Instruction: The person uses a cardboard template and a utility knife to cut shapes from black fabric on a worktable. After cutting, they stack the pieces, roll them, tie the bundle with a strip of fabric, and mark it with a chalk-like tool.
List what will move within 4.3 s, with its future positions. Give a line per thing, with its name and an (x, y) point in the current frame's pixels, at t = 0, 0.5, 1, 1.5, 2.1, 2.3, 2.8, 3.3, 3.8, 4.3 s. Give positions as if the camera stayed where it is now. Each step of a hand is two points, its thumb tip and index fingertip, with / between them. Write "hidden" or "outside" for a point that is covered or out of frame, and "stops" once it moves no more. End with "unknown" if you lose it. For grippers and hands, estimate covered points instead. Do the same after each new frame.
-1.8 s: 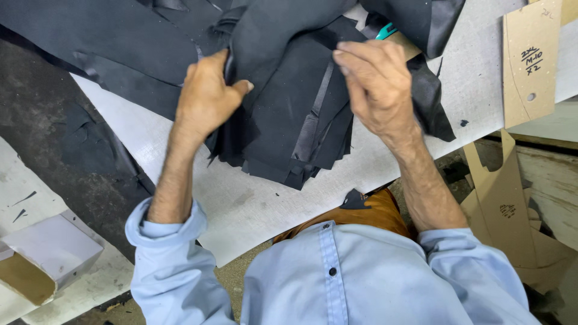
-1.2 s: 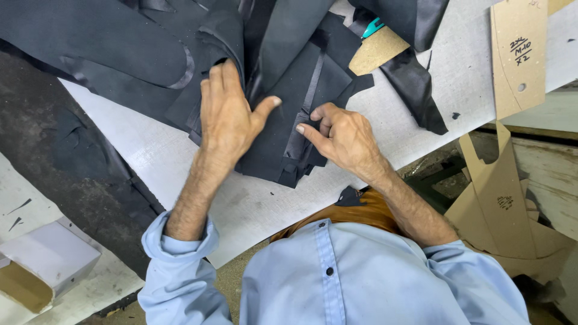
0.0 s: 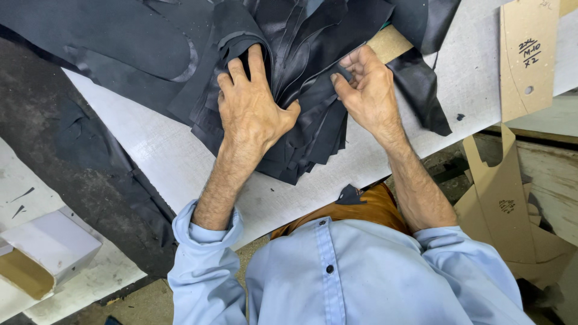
stack of black fabric pieces: (280, 77) (280, 73) (259, 81) (268, 83) (263, 78) (259, 83) (255, 85) (256, 85) (257, 82) (274, 78)
left hand: (295, 105)/(255, 47) (283, 93)/(243, 45) (211, 50)/(199, 42) (284, 106)/(240, 46) (227, 69)/(217, 46) (229, 69)/(217, 43) (222, 63)/(211, 37) (221, 62)/(211, 36) (289, 98)/(283, 62) (329, 164)/(288, 98)
right hand: (336, 74)/(343, 67) (333, 74)/(340, 55) (334, 67)/(339, 53) (283, 37)/(281, 22) (342, 49)/(360, 22) (340, 40)/(355, 26) (352, 18)/(348, 8) (318, 52)/(321, 26) (366, 94)/(376, 85) (324, 129)/(324, 127)

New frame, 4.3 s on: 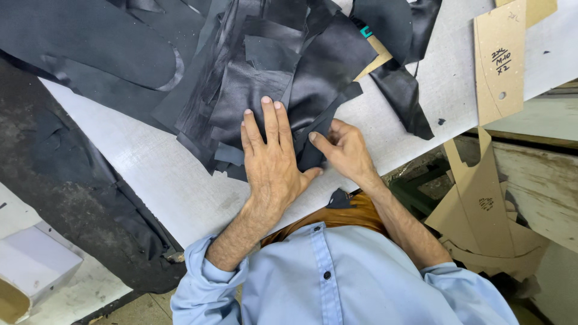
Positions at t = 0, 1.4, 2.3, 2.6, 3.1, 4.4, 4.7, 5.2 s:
stack of black fabric pieces: (262, 86) (215, 54) (255, 143) (255, 142) (264, 142) (273, 153) (280, 153) (270, 158)
left hand: (318, 169)/(276, 106) (267, 100)/(223, 64) (260, 206)/(247, 169) (275, 200)/(233, 185) (292, 209)/(254, 200) (247, 229)/(274, 195) (276, 222)/(280, 205) (319, 231)/(269, 234)
right hand: (312, 136)/(312, 133) (278, 85)/(230, 66) (308, 174)/(277, 165) (304, 173)/(275, 162) (313, 171)/(288, 161) (318, 187)/(298, 173) (333, 185)/(303, 176) (320, 187)/(294, 182)

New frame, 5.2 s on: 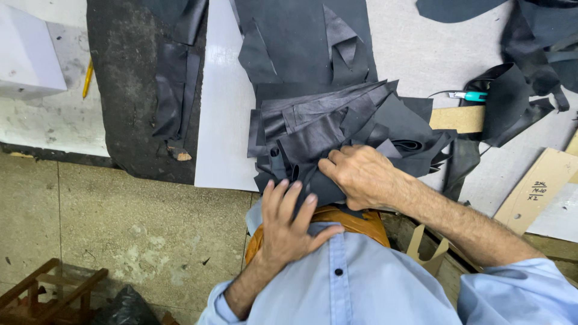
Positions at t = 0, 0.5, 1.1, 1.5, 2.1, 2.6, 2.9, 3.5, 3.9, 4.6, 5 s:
stack of black fabric pieces: (334, 135) (336, 137) (334, 135) (334, 124) (336, 132) (338, 146) (337, 146) (342, 152) (338, 155) (339, 143) (343, 131)
left hand: (327, 223)/(296, 194) (271, 205)/(266, 186) (321, 194)/(311, 161) (321, 187)/(307, 143) (314, 193)/(310, 149) (314, 205)/(304, 157) (314, 197)/(308, 142) (308, 198)/(301, 140) (233, 189)/(228, 160) (301, 189)/(280, 189) (291, 164)/(277, 161)
right hand: (349, 189)/(334, 170) (350, 188)/(333, 166) (347, 186)/(333, 154) (339, 162)/(328, 129) (347, 174)/(333, 149) (337, 181)/(320, 143) (342, 175)/(328, 136) (340, 176)/(318, 129) (341, 176)/(324, 132) (347, 176)/(335, 111) (357, 167)/(350, 103)

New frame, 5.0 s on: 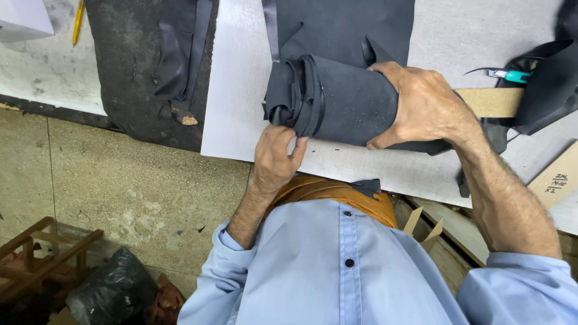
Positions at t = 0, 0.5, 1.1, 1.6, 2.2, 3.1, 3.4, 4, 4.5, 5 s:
stack of black fabric pieces: (366, 104) (364, 101) (358, 131) (357, 154) (355, 147) (358, 131) (362, 124) (365, 157) (358, 145) (357, 134)
left hand: (305, 137)/(291, 132) (318, 133)/(294, 130) (332, 173)/(320, 111) (328, 199)/(324, 143) (339, 190)/(315, 140) (335, 170)/(321, 109) (338, 171)/(315, 113) (283, 210)/(252, 182) (347, 193)/(336, 124) (334, 178)/(313, 121)
right hand: (376, 144)/(377, 73) (373, 145)/(379, 73) (361, 158)/(357, 105) (359, 190)/(348, 131) (363, 178)/(343, 126) (373, 163)/(344, 106) (365, 163)/(342, 99) (371, 189)/(340, 130) (368, 181)/(342, 121) (365, 161)/(348, 108)

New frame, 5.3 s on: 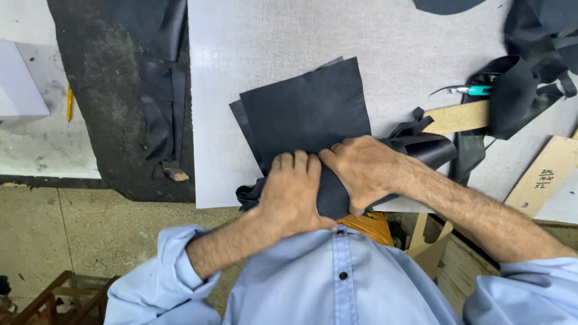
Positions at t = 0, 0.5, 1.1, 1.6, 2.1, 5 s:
stack of black fabric pieces: (339, 176) (328, 152) (320, 113) (310, 98) (303, 100) (306, 112)
left hand: (334, 229)/(308, 163) (324, 203)/(295, 143) (303, 162)/(279, 94) (319, 171)/(321, 153) (320, 149)/(307, 117) (318, 141)/(288, 72)
right hand: (360, 205)/(332, 161) (347, 193)/(315, 138) (336, 158)/(298, 76) (327, 127)/(299, 56) (326, 151)/(333, 75) unknown

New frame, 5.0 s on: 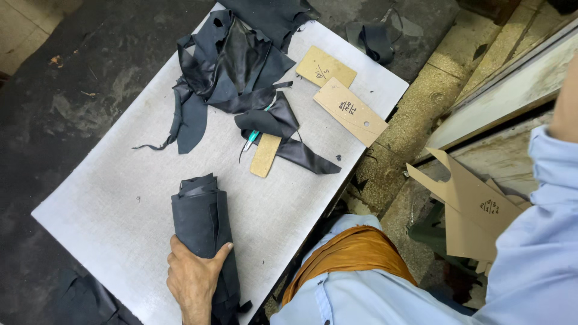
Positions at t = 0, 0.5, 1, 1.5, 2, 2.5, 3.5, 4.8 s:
stack of black fabric pieces: (206, 244) (207, 244) (202, 263) (195, 281) (224, 207) (233, 213) (238, 219) (242, 233)
thin black fabric strip: hidden hidden hidden (183, 181) (271, 217) (271, 227) (214, 201) (247, 226)
left hand: (230, 247)/(174, 241) (230, 247)/(173, 241) (211, 265)/(170, 261) (199, 288)/(167, 283) (254, 220)/(214, 190) (262, 224)/(230, 193) (193, 203)/(198, 189) (247, 242)/(257, 247)

